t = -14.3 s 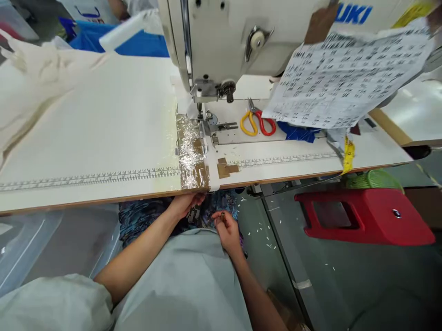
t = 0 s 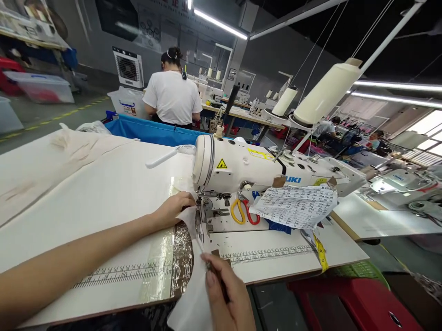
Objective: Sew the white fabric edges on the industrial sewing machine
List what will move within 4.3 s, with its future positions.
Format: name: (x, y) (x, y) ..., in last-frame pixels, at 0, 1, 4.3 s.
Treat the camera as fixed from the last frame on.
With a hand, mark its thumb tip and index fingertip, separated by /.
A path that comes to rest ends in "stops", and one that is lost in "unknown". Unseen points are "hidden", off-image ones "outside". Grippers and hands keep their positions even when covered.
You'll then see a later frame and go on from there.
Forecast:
white fabric piece: (195, 271) (193, 229) (197, 268)
thin metal awl: (207, 260) (203, 223) (213, 274)
right hand: (209, 273)/(202, 258) (208, 234)/(202, 223) (210, 279)/(203, 270)

